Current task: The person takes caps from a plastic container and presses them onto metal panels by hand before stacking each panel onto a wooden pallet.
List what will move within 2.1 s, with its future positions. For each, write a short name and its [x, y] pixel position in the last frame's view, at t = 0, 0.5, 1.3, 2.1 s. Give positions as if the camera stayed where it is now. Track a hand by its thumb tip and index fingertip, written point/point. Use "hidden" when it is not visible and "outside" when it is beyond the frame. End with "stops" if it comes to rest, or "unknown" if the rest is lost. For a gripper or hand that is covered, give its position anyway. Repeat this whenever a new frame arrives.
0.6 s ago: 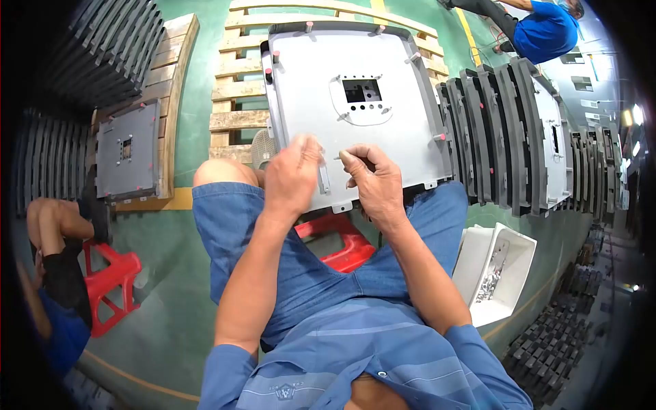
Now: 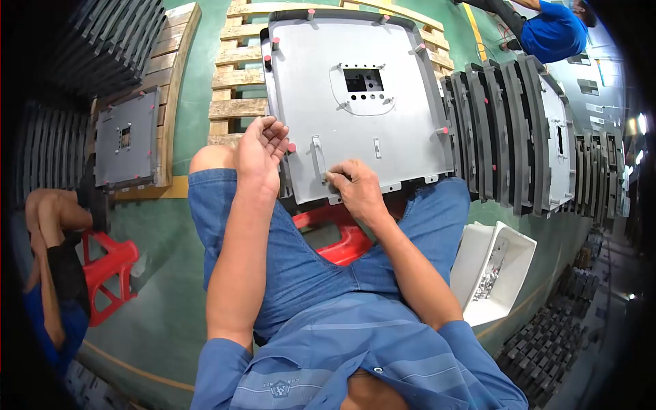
right hand: [330, 177]/[331, 177] [327, 178]/[332, 176] [326, 182]/[330, 182] [318, 181]/[329, 181]

